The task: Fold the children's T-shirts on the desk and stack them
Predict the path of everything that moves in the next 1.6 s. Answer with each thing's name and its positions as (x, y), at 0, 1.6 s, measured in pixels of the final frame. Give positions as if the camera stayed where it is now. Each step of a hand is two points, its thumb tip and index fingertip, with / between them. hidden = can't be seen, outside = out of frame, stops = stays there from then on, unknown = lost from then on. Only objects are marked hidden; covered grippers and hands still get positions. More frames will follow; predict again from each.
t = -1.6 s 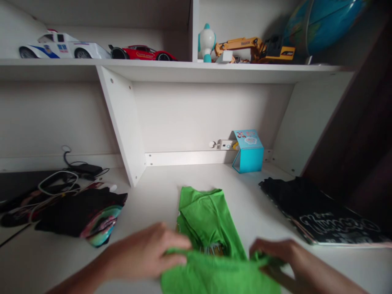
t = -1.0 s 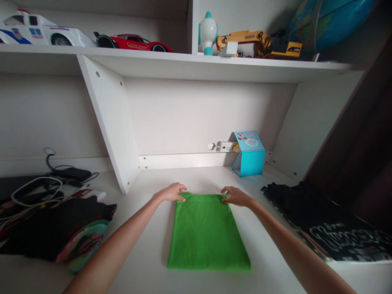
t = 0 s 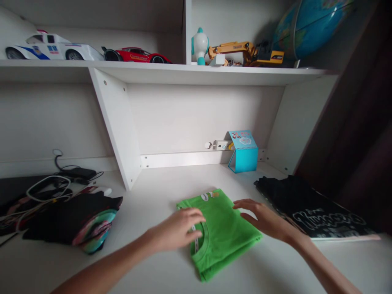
left hand: (198, 233)/(207, 224) (188, 203)/(184, 206)
right hand: (242, 216)/(233, 211) (233, 201)/(237, 201)

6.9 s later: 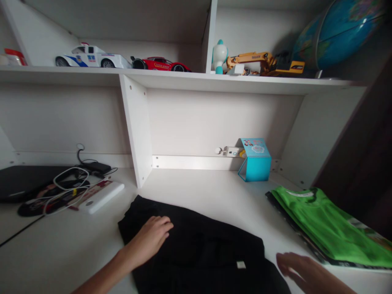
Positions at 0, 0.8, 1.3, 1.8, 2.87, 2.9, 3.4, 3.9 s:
black T-shirt with colorful print: (199, 249) (178, 213) (215, 234) (204, 234) (185, 237) (183, 237) (183, 234) (212, 253)
left hand: (167, 233)/(177, 230) (148, 181)/(148, 182) (162, 183)/(161, 186) (157, 204)/(159, 203) (143, 215)/(143, 213) (142, 216)/(141, 215) (139, 219)/(137, 221) (117, 212)/(123, 207)
right hand: (286, 270)/(282, 275) (277, 218)/(271, 218) (273, 184)/(268, 181) (254, 204)/(237, 190) (210, 193)/(210, 191) (205, 192)/(205, 187) (208, 189)/(209, 187) (332, 222)/(321, 217)

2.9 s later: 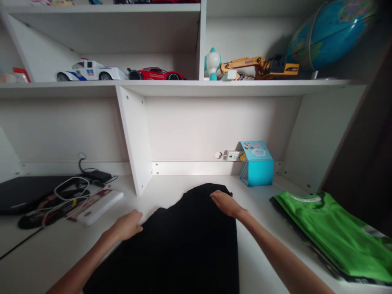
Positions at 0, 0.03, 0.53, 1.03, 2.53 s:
black T-shirt with colorful print: (184, 249) (182, 249) (182, 246) (204, 272) (201, 224)
left hand: (141, 226)/(141, 224) (139, 227)/(139, 225) (136, 231)/(134, 233) (105, 228)/(114, 220) (196, 193)/(192, 186)
right hand: (210, 201)/(209, 198) (205, 199)/(205, 194) (208, 196)/(209, 194) (337, 235)/(326, 229) (215, 202)/(217, 192)

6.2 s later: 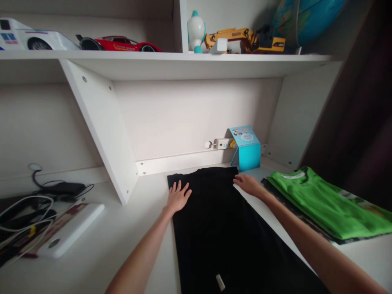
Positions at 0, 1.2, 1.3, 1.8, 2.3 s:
black T-shirt with colorful print: (220, 233) (217, 242) (217, 244) (220, 246) (211, 239)
left hand: (191, 191)/(188, 183) (191, 191)/(189, 185) (191, 191)/(188, 186) (190, 188)/(189, 187) (193, 180)/(193, 184)
right hand: (234, 181)/(235, 180) (188, 188)/(186, 176) (190, 193)/(187, 181) (289, 267)/(291, 262) (270, 277)/(254, 254)

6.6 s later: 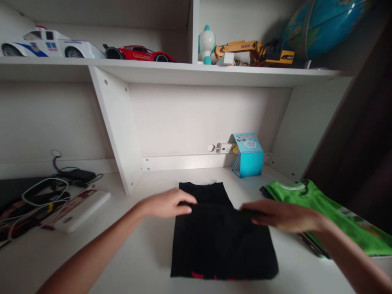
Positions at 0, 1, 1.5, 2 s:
black T-shirt with colorful print: (217, 237) (210, 212) (214, 215) (212, 220)
left hand: (190, 214)/(198, 214) (185, 182)/(186, 180) (177, 212)/(187, 200) (240, 269)/(236, 237)

